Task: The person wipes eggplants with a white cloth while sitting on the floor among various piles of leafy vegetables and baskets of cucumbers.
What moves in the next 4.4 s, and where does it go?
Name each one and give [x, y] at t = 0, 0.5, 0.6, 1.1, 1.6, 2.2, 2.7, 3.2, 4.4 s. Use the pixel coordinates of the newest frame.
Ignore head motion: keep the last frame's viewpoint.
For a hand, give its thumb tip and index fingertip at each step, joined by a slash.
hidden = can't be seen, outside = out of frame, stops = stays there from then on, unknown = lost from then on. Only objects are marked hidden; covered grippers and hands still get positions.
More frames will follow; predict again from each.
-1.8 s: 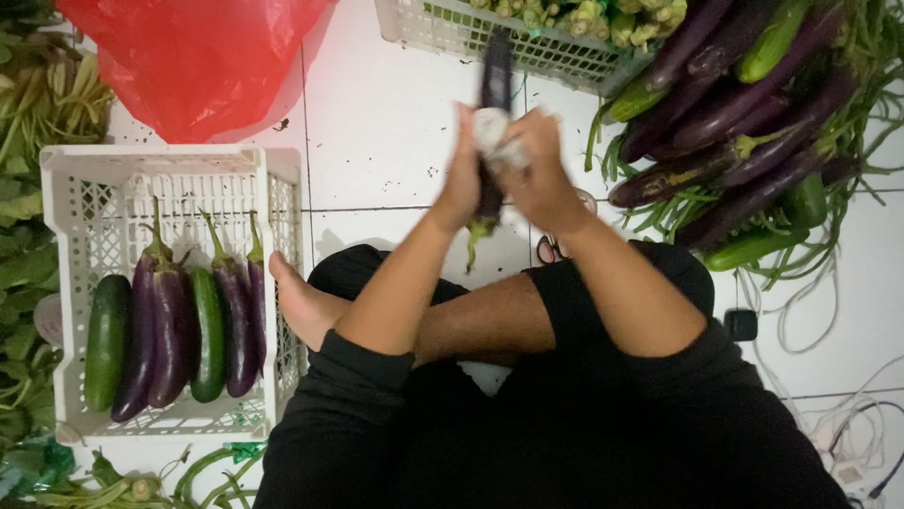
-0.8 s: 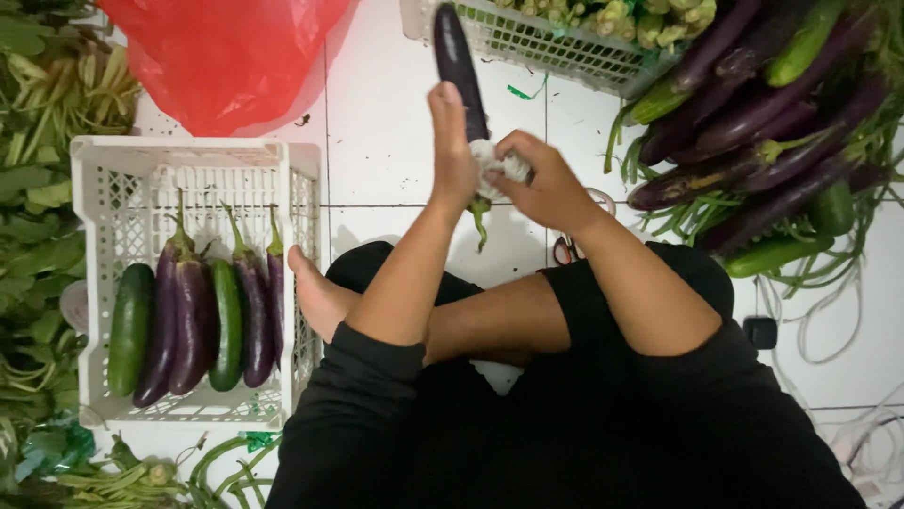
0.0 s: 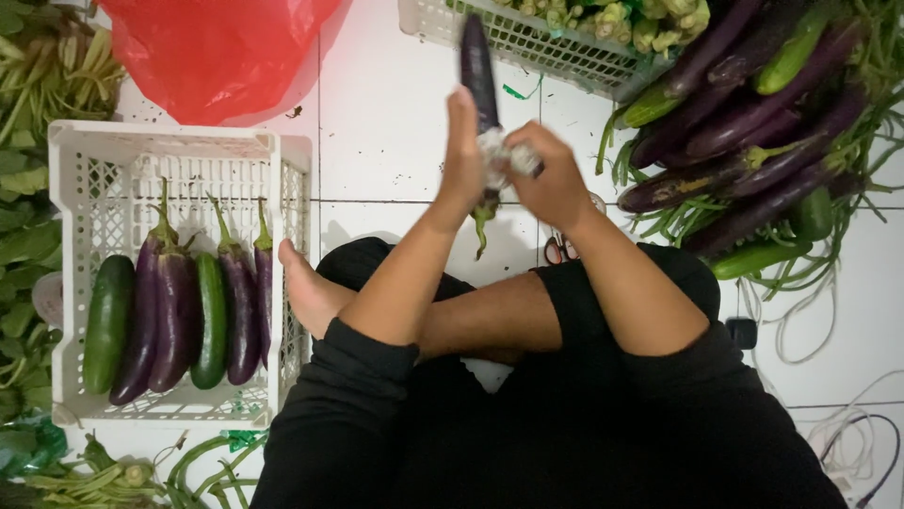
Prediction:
long purple eggplant: [484, 116] [533, 152] [521, 154] [520, 176] [522, 172] [525, 177] [518, 182] [513, 160] [477, 87]
white cloth: [503, 156] [603, 117] [600, 123] [586, 129] [582, 129] [599, 132] [587, 139] [575, 138] [570, 140]
left hand: [465, 93]/[492, 89] [540, 170]/[548, 128] [537, 172]/[546, 130] [550, 190]/[532, 179] [538, 189]/[531, 169] [559, 193]/[551, 184] [551, 202]/[539, 198] [527, 176]/[533, 132] [514, 99]/[492, 114]
right hand: [501, 162]/[503, 157] [613, 92]/[601, 96] [607, 89]/[590, 95] [549, 112]/[551, 121] [541, 121]/[546, 109] [570, 122]/[572, 121] [547, 141]/[549, 134] [552, 116]/[554, 130] [582, 87]/[558, 108]

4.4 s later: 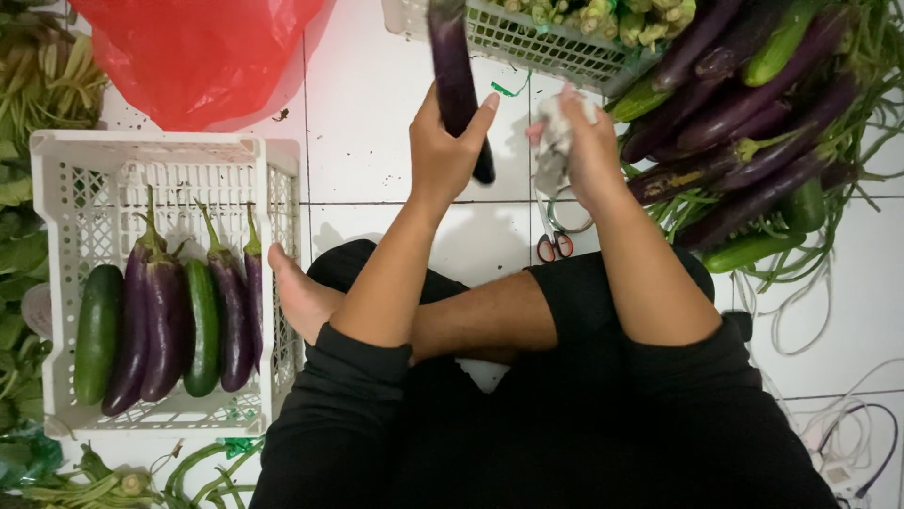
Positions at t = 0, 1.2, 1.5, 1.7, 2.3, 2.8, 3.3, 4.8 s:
long purple eggplant: [458, 88] [546, 127] [502, 93] [448, 84] [474, 75] [534, 116] [446, 77] [518, 128]
white cloth: [555, 139] [587, 87] [514, 137] [479, 173] [506, 155] [553, 106] [497, 164] [610, 111]
left hand: [495, 99]/[474, 115] [541, 139]/[547, 115] [482, 100]/[496, 95] [426, 81]/[442, 67] [485, 93]/[471, 57] [511, 126]/[531, 103] [425, 74]/[437, 56] [541, 148]/[541, 102]
right hand: [566, 85]/[543, 107] [592, 89]/[609, 77] [511, 141]/[521, 140] [471, 191]/[476, 179] [495, 154]/[504, 135] [553, 116]/[568, 107] [496, 181]/[507, 162] [613, 93]/[615, 101]

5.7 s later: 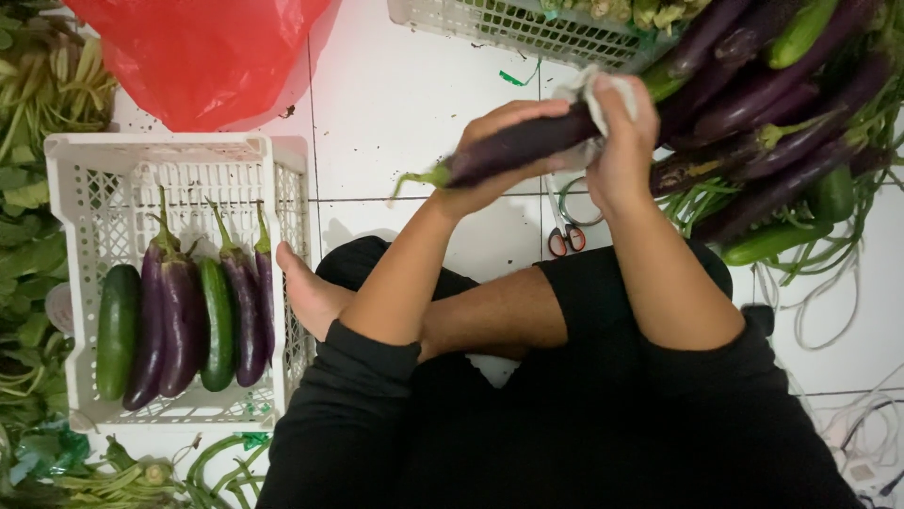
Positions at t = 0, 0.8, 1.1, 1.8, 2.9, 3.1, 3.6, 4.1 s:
long purple eggplant: [531, 140] [458, 98] [477, 95] [516, 111] [442, 285] [433, 294] [446, 302] [427, 209]
white cloth: [605, 103] [542, 154] [563, 106] [528, 125] [522, 318] [544, 352] [497, 315] [529, 227]
left hand: [562, 167]/[565, 113] [495, 93]/[498, 83] [491, 105]/[469, 73] [512, 120]/[515, 82] [418, 293]/[416, 258] [425, 307]/[407, 267] [447, 307]/[431, 274] [433, 211]/[418, 177]
right hand: [598, 82]/[598, 89] [533, 111]/[558, 149] [601, 94]/[583, 74] [534, 136]/[532, 136] [534, 329]/[520, 314] [558, 361]/[539, 347] [505, 302]/[501, 287] [572, 197]/[544, 182]

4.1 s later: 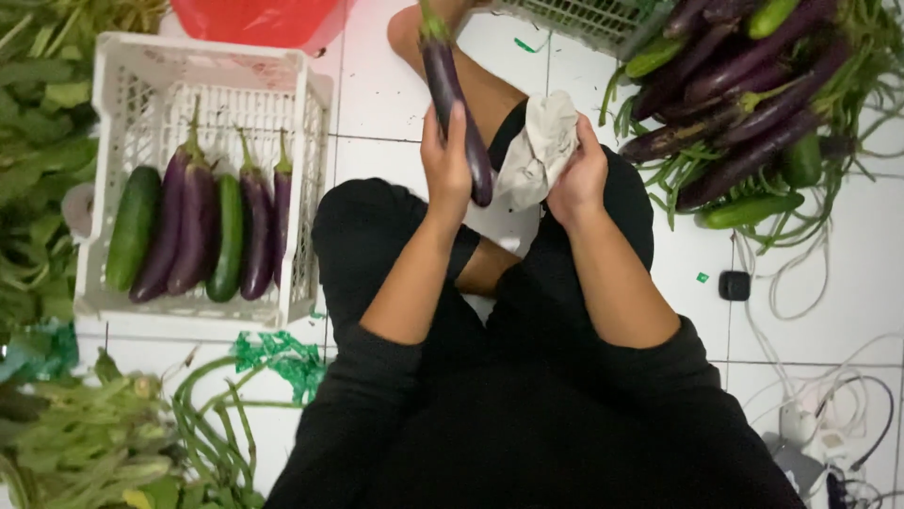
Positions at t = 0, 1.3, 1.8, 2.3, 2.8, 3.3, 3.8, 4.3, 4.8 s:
long purple eggplant: [452, 113] [426, 115] [433, 107] [439, 108] [493, 118] [397, 107] [456, 132] [462, 131] [465, 132]
white cloth: [538, 148] [436, 147] [442, 147] [452, 144] [523, 85] [473, 144] [521, 127] [535, 113] [540, 118]
left hand: [461, 106]/[446, 90] [405, 124]/[425, 105] [413, 122]/[421, 93] [414, 109]/[428, 92] [485, 115]/[495, 96] [405, 109]/[363, 98] [491, 146]/[453, 117] [497, 139]/[474, 119] [502, 141]/[481, 118]
right hand: [578, 119]/[555, 106] [444, 187]/[435, 148] [449, 169]/[446, 122] [464, 161]/[454, 135] [528, 95]/[540, 59] [481, 131]/[469, 125] [536, 101]/[493, 105] [556, 95]/[533, 98] [558, 93]/[539, 93]

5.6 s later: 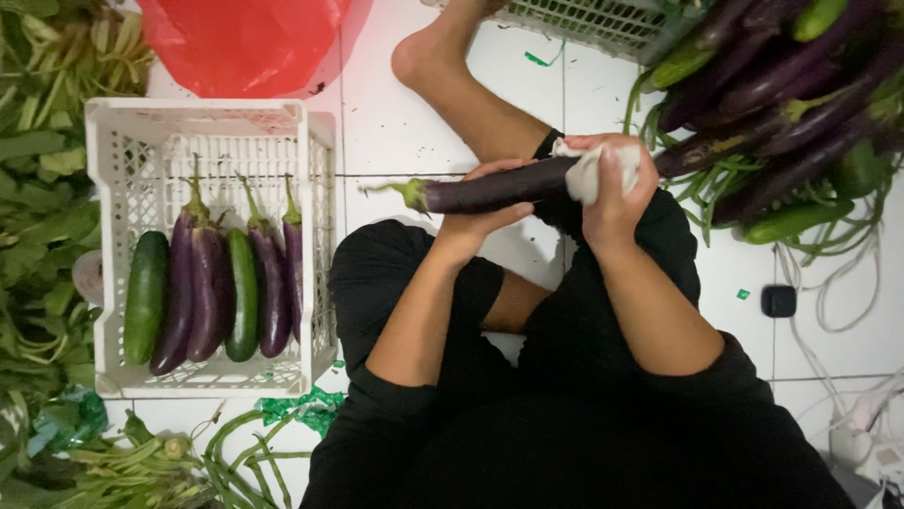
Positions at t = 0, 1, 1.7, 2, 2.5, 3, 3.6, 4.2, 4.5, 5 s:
long purple eggplant: [501, 188] [507, 185] [504, 194] [516, 203] [510, 192] [434, 148] [525, 162] [542, 170] [475, 147] [520, 156]
white cloth: [599, 170] [597, 157] [592, 159] [603, 153] [591, 151] [525, 191] [569, 137] [597, 130] [492, 171] [540, 151]
left hand: [542, 206]/[524, 160] [540, 203]/[522, 163] [545, 210]/[533, 164] [550, 216]/[540, 175] [545, 206]/[532, 160] [447, 157]/[446, 153] [518, 187]/[521, 167] [539, 195]/[541, 163] [443, 176]/[461, 142] [494, 173]/[503, 150]
right hand: [605, 142]/[590, 155] [601, 127]/[589, 134] [590, 133]/[583, 150] [607, 126]/[598, 131] [589, 125]/[592, 128] [532, 158]/[523, 165] [554, 156]/[575, 126] [591, 127]/[610, 108] [483, 200]/[474, 189] [530, 164]/[527, 163]

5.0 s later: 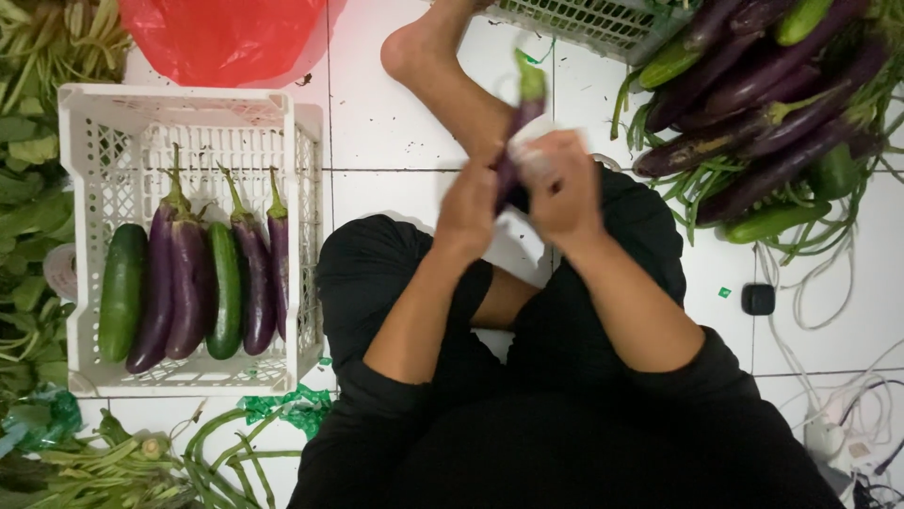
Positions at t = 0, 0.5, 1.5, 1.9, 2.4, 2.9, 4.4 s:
long purple eggplant: [514, 153] [470, 149] [465, 137] [448, 152] [429, 267] [387, 277] [464, 112]
white cloth: [534, 148] [504, 191] [493, 212] [496, 202] [641, 294] [633, 310] [487, 165]
left hand: [488, 169]/[497, 147] [491, 168]/[447, 123] [460, 150]/[448, 122] [445, 158]/[437, 138] [445, 287]/[419, 248] [394, 289]/[381, 254] [447, 106]/[460, 90]
right hand: [524, 161]/[521, 160] [497, 195]/[494, 188] [471, 215]/[466, 199] [474, 206]/[482, 181] [632, 303]/[633, 278] [618, 311]/[620, 291] [482, 191]/[484, 171]

